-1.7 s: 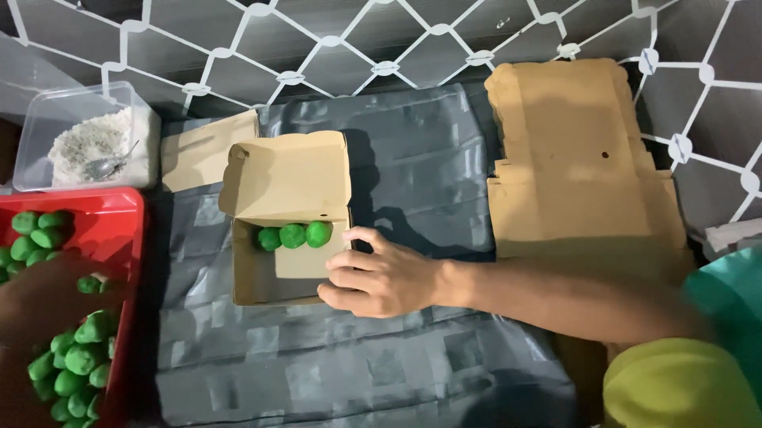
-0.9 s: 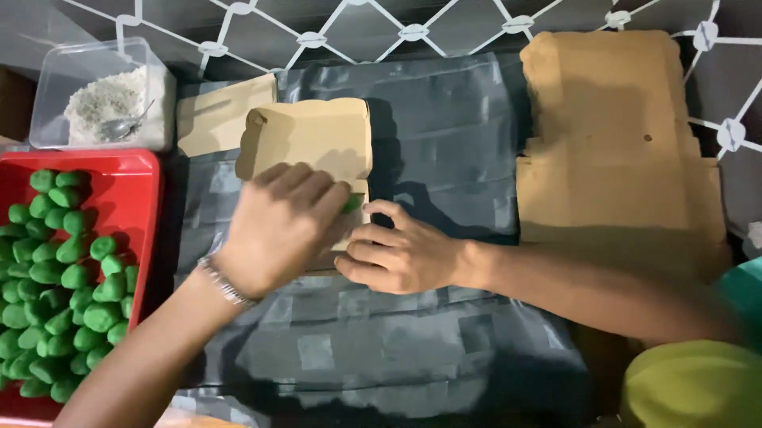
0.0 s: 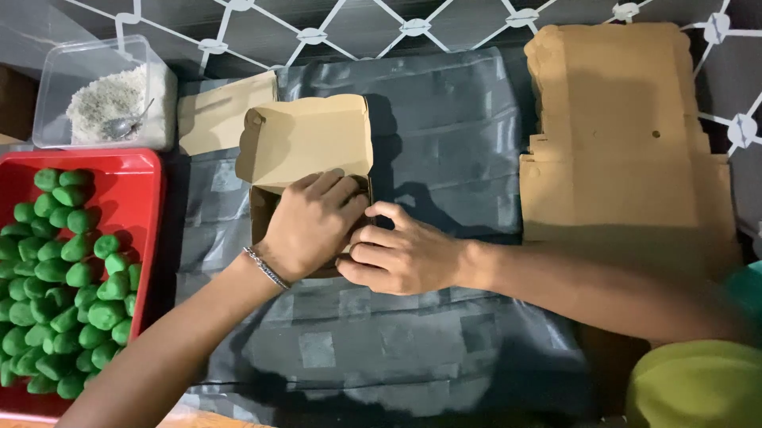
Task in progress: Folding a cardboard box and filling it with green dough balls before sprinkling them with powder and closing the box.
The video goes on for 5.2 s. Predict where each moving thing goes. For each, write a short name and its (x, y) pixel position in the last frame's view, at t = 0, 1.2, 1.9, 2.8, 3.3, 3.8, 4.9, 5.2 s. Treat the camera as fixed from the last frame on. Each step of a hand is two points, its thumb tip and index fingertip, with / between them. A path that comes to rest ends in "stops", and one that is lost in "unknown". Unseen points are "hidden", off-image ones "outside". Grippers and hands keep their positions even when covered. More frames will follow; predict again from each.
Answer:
green dough ball: (81, 220) (81, 220) (81, 220) (81, 220) (81, 220) (81, 220) (121, 212) (132, 210)
left hand: (359, 202)/(356, 207) (139, 260)/(130, 250) (127, 227)/(116, 236) (293, 222)/(293, 222) (282, 229)/(280, 227) (266, 215)/(264, 218) (93, 221)/(73, 222) (118, 227)/(137, 200)

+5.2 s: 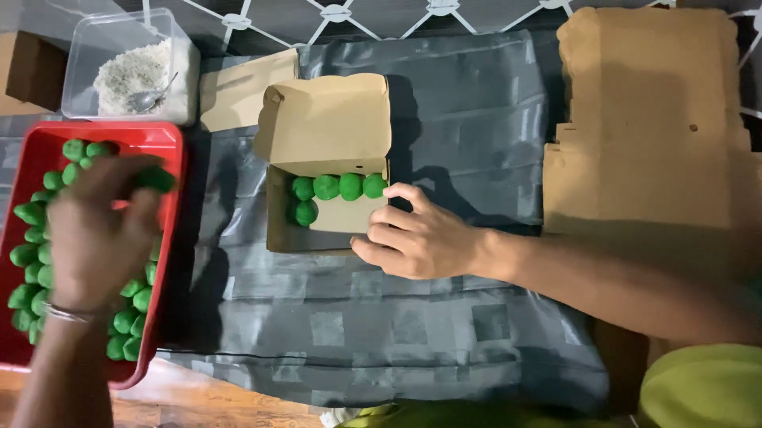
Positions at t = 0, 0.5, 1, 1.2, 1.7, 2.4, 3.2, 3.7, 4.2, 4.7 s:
green dough ball: (155, 180) (335, 196) (337, 221) (334, 216) (336, 210) (326, 208) stops
green dough ball: (97, 164) (97, 164) (97, 164) (97, 164) (97, 164) (151, 161) (205, 158) (355, 205) (355, 215) (353, 208)
left hand: (141, 197)/(160, 171) (326, 208)/(337, 186) (346, 227)/(336, 210) (341, 217)/(326, 198) (334, 221)/(329, 193) (84, 156)/(73, 145) (198, 175)/(181, 151) (343, 212)/(350, 190) (353, 225)/(355, 203) (346, 224)/(351, 186)

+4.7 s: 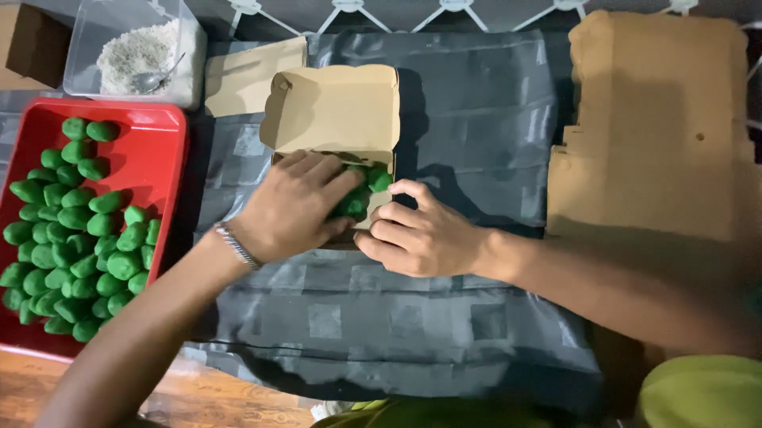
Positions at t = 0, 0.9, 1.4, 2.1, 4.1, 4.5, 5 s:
green dough ball: (94, 168) hidden hidden (377, 203) (362, 198) stops
left hand: (346, 219)/(353, 182) (113, 188)/(91, 162) (94, 163)/(71, 160) (373, 216)/(382, 191) (315, 249)/(287, 180) (295, 274)/(265, 202) (300, 232)/(260, 220)
right hand: (374, 247)/(362, 241) (371, 233)/(359, 238) (370, 233)/(360, 237) (415, 200)/(395, 150) (614, 317)/(617, 321) (640, 328)/(634, 325) (653, 338)/(641, 325)

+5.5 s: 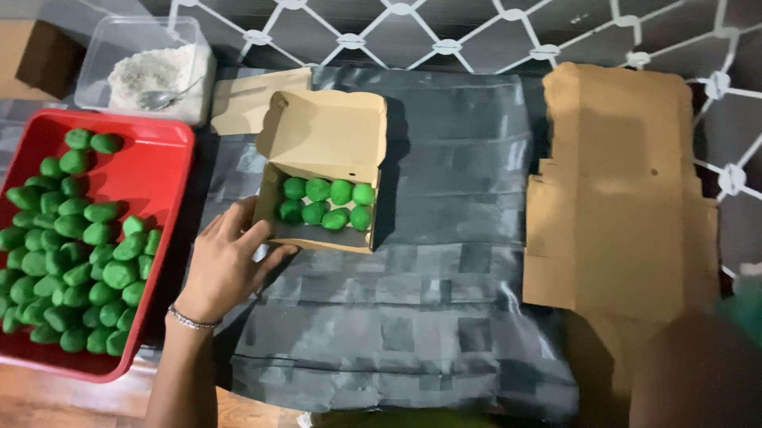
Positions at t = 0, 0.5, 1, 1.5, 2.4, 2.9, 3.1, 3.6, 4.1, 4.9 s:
open cardboard box: (321, 172) (321, 172) (291, 163) (271, 156) stops
metal spoon: (170, 95) (170, 95) (170, 95) (170, 95) (180, 78) (184, 70) (183, 65) (179, 53) (193, 60) (194, 59)
left hand: (292, 246)/(265, 239) (288, 247)/(257, 242) (280, 249)/(240, 217) (254, 234)/(216, 210) (247, 239)/(217, 213) (251, 248)/(221, 221) (253, 248)/(221, 222) (251, 245)/(224, 217) (248, 243)/(221, 219) (246, 241)/(219, 219)
right hand: outside (408, 199)/(371, 178) (377, 185)/(322, 164) (218, 96)/(216, 64) (199, 38)/(188, 50) (200, 36)/(190, 42) (215, 61)/(194, 57) (206, 29)/(194, 47) (230, 44)/(222, 49) (231, 37)/(226, 54)

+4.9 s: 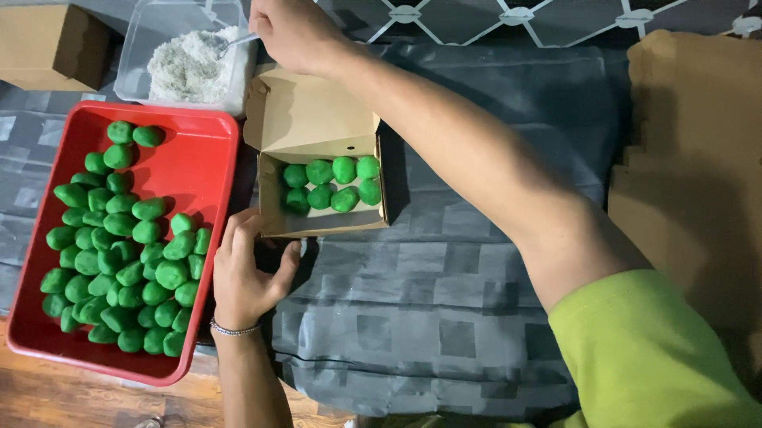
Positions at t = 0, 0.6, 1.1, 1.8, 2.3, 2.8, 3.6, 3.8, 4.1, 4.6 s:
metal spoon: (231, 44) (230, 69) (306, 175) (325, 211) (322, 225) (330, 205) hidden hidden hidden (215, 55)
left hand: (294, 243)/(266, 221) (293, 243)/(264, 216) (295, 239)/(259, 213) (293, 241)/(257, 211) (296, 240)/(263, 213) (299, 245)/(258, 207) (300, 249)/(252, 200) (299, 251)/(252, 202) stops
right hand: (269, 18)/(263, 37) (267, 42)/(262, 61) (343, 143)/(346, 158) (349, 186)/(357, 194) (343, 223)/(361, 218) (363, 189)/(362, 192) (195, 12)/outside (204, 34)/(209, 23) (216, 14)/(216, 48) (234, 33)/(245, 46)

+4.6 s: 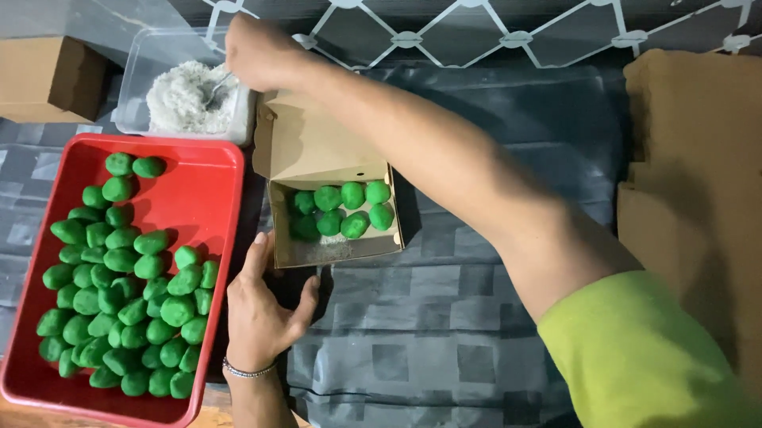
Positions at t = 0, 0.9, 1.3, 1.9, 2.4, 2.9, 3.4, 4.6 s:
metal spoon: (220, 86) (235, 75) (244, 76) (274, 65) (383, 190) (385, 244) (394, 258) (226, 91)
right hand: (237, 61)/(249, 75) (269, 49)/(259, 69) (285, 48)/(267, 68) (309, 33)/(297, 52) (423, 159)/(412, 176) (414, 224)/(419, 232) (420, 261)/(450, 262) (260, 67)/(271, 84)

